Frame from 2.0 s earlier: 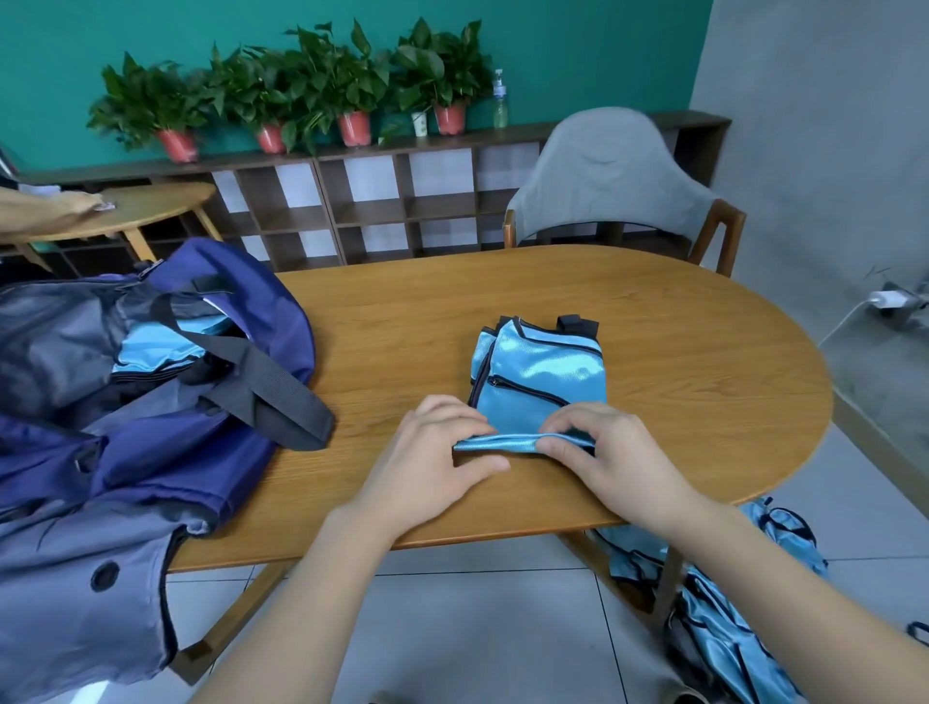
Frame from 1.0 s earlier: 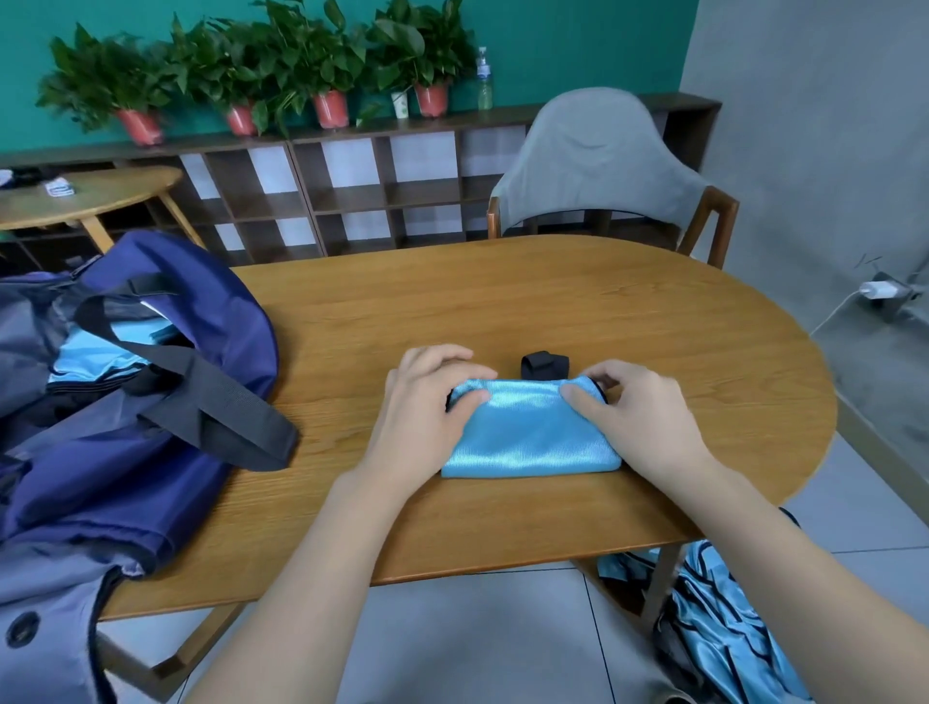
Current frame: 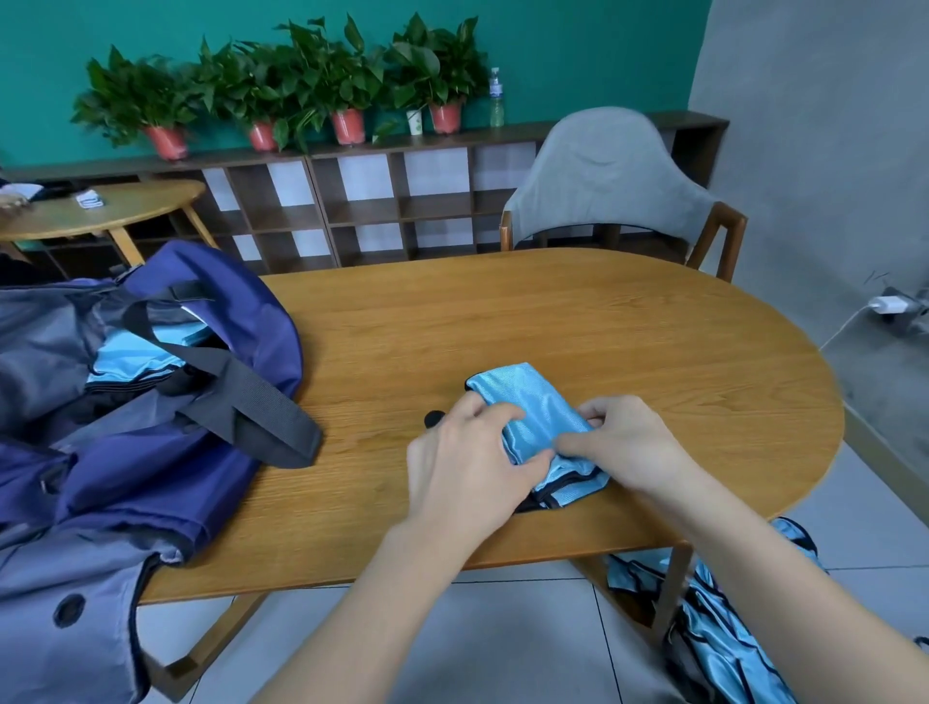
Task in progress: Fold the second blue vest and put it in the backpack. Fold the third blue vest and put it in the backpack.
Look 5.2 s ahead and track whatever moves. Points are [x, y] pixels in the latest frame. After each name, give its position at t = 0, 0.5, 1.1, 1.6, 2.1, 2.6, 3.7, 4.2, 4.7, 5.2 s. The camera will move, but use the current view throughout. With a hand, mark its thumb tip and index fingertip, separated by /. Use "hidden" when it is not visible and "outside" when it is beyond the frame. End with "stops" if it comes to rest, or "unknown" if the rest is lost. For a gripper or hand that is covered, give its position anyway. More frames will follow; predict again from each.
light blue vest with black trim: [534, 433] [533, 448] [396, 465] outside [55, 337] [75, 373] outside hidden hidden hidden
left hand: [556, 444]/[523, 407] [499, 434]/[511, 426] [405, 444]/[402, 405] outside [70, 351]/[65, 323] [96, 414]/[91, 388] [485, 490]/[481, 455] [863, 653]/[847, 605] [790, 609]/[775, 580] [747, 581]/[742, 559]
right hand: [554, 446]/[561, 436] [560, 429]/[546, 400] [486, 447]/[476, 436] [75, 420]/[90, 393] [139, 348]/[152, 332] [140, 393]/[154, 378] [546, 541]/[538, 504] [907, 686]/[898, 673] [838, 637]/[838, 636] [798, 584]/[806, 578]

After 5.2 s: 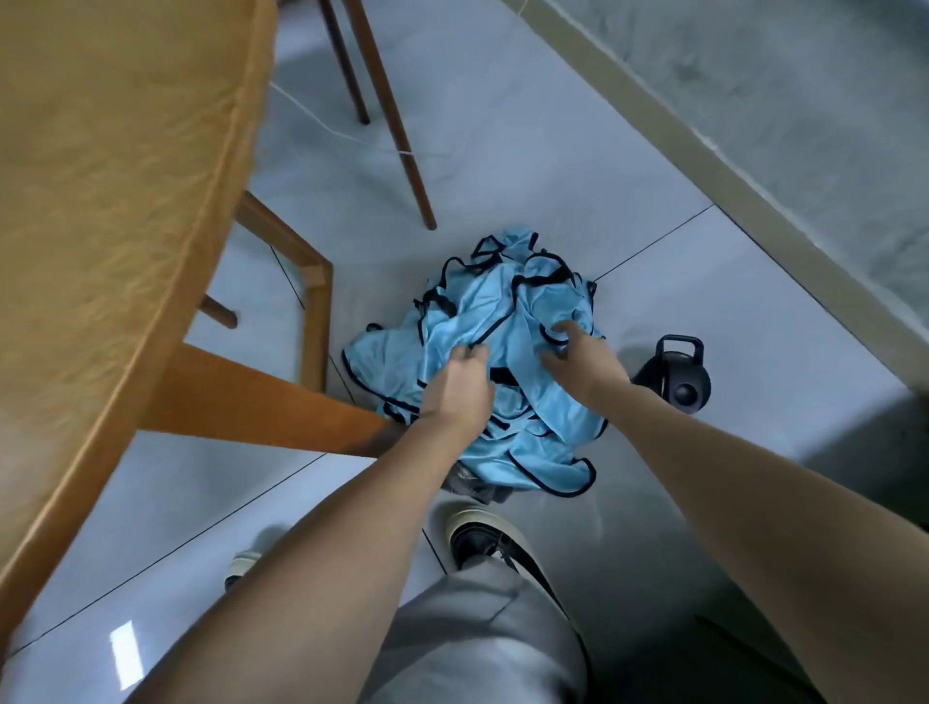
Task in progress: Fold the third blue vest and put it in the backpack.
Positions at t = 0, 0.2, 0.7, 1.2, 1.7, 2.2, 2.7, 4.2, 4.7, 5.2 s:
light blue vest with black trim: [511, 356] [514, 353] [519, 365] [563, 449] hidden hidden hidden hidden hidden hidden
left hand: [486, 378]/[480, 351] [479, 375]/[469, 339] [476, 349]/[477, 340] [491, 312]/[547, 275] unknown
right hand: [542, 347]/[555, 328] [544, 351]/[546, 344] [572, 337]/[570, 343] [794, 251]/[786, 258] unknown

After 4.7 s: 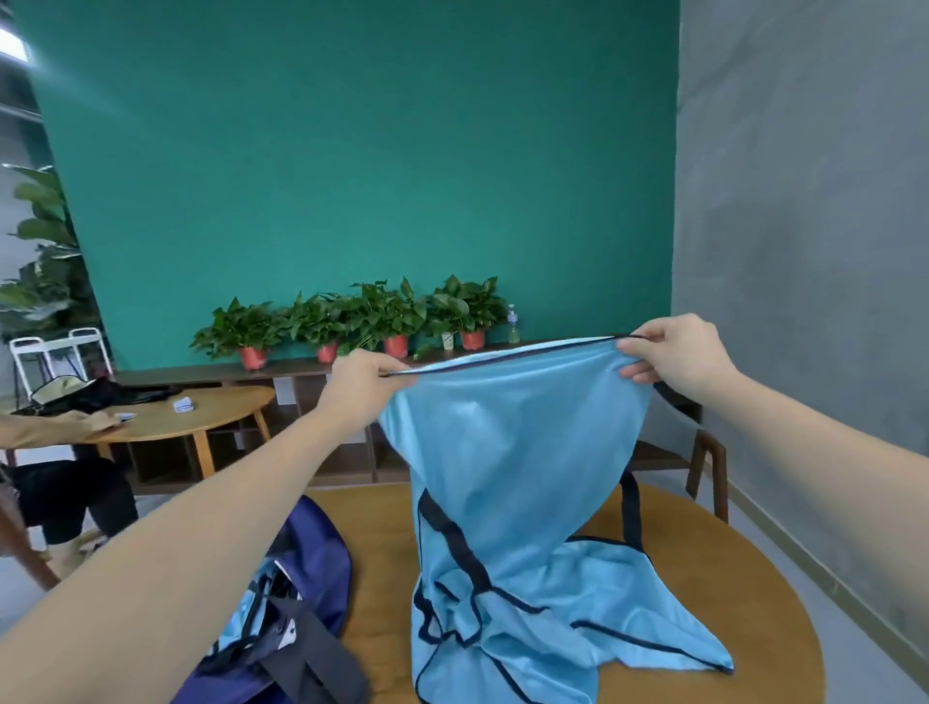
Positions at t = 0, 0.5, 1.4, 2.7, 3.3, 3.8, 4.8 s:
light blue vest with black trim: [520, 530] [525, 457] [554, 552] [557, 590] [558, 594] [544, 618] [559, 656]
left hand: [415, 377]/[415, 377] [401, 273]/[407, 274] [443, 421]/[454, 422] [529, 647]/[572, 603] [551, 666]/[545, 653] [434, 675]/[414, 674] outside/[506, 674]
right hand: [621, 346]/[626, 348] [626, 269]/[635, 288] [635, 438]/[648, 464] [558, 682]/[557, 673] [591, 662]/[586, 648] [651, 691]/[635, 672] outside/[639, 661]

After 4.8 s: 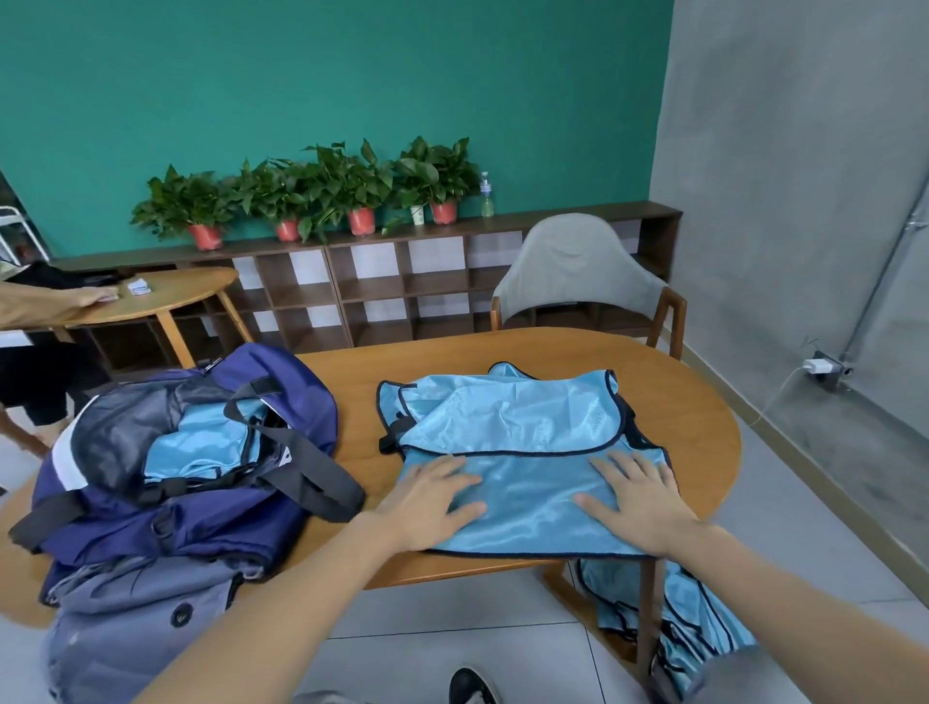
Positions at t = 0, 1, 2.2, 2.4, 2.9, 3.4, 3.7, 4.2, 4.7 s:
light blue vest with black trim: [525, 457] [521, 445] [527, 447] [523, 448] [524, 451] [525, 478] [529, 448] [558, 282] [572, 273]
left hand: [484, 504]/[480, 474] [451, 426]/[452, 430] [425, 499]/[419, 510] [413, 509]/[447, 496] [439, 542]/[446, 520] [424, 557]/[424, 557] [357, 385]/[368, 378] outside outside
right hand: [578, 494]/[592, 459] [487, 442]/[490, 433] [657, 469]/[653, 468] [689, 498]/[658, 494] [653, 522]/[652, 507] [684, 556]/[681, 545] [687, 394]/[687, 387] outside outside

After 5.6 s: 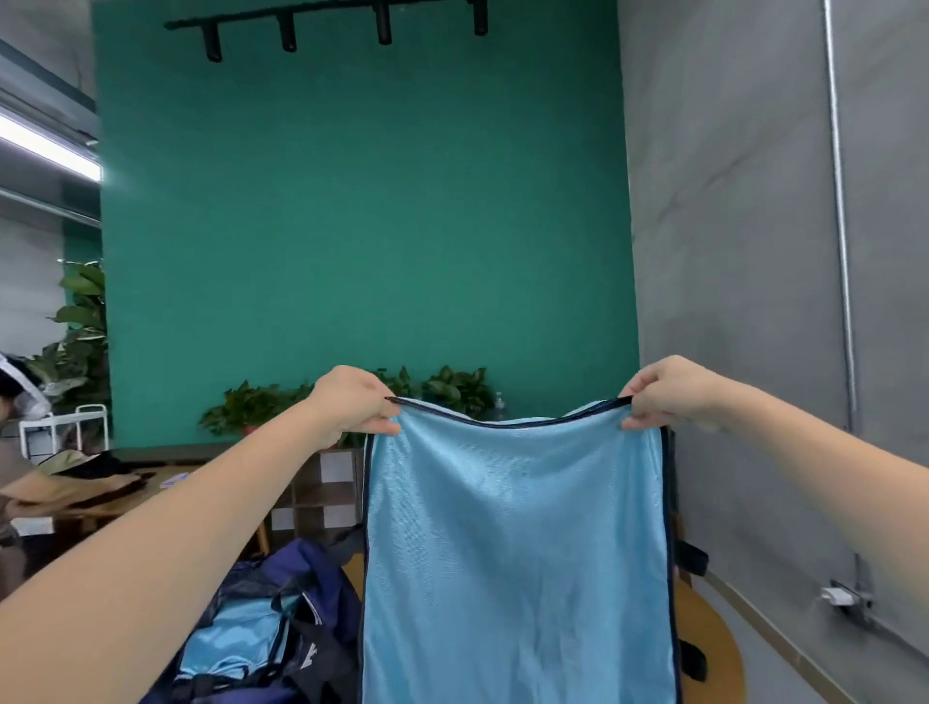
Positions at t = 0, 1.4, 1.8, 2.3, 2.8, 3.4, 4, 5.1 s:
light blue vest with black trim: [520, 566] [489, 422] [512, 621] [537, 696] outside [535, 697] [530, 702] [535, 668]
left hand: [395, 412]/[391, 405] [381, 373]/[393, 370] [405, 643]/[406, 644] [397, 599]/[419, 593] [414, 647]/[419, 648] [418, 597]/[421, 601] [414, 611]/[415, 612] [468, 633]/[456, 610]
right hand: [638, 413]/[634, 410] [575, 370]/[576, 370] [635, 650]/[646, 659] [627, 605]/[643, 616] [593, 633]/[595, 638] [601, 591]/[602, 598] [600, 606]/[604, 613] [560, 646]/[599, 649]

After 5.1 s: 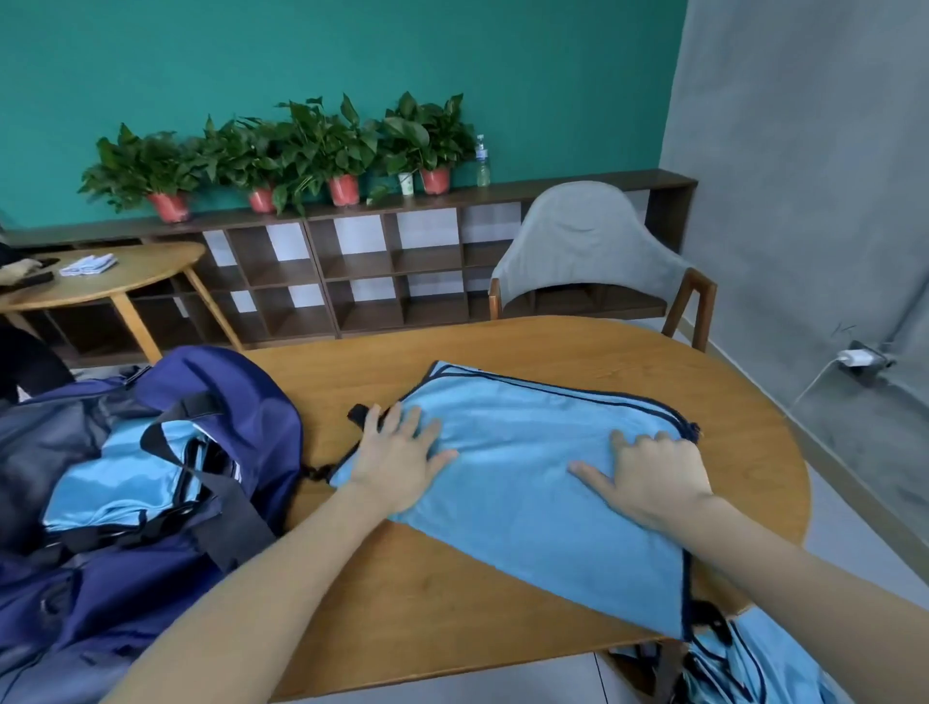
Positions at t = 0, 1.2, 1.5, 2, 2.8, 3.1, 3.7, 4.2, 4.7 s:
light blue vest with black trim: [537, 479] [507, 479] [506, 495] [520, 509] [520, 519] [521, 526] [547, 619] [527, 528] [539, 552]
left hand: [449, 446]/[432, 414] [462, 512]/[460, 506] [438, 589]/[438, 579] [447, 651]/[426, 618] [418, 604]/[423, 591] [430, 673]/[425, 616] [421, 627]/[406, 623] [412, 487]/[422, 480] [408, 467]/[419, 457]
right hand: [575, 461]/[620, 453] [588, 514]/[596, 508] [625, 575]/[625, 568] [629, 622]/[624, 568] [630, 635]/[622, 575] [642, 660]/[634, 586] [680, 604]/[676, 599] [600, 478]/[600, 474] [600, 454]/[597, 458]

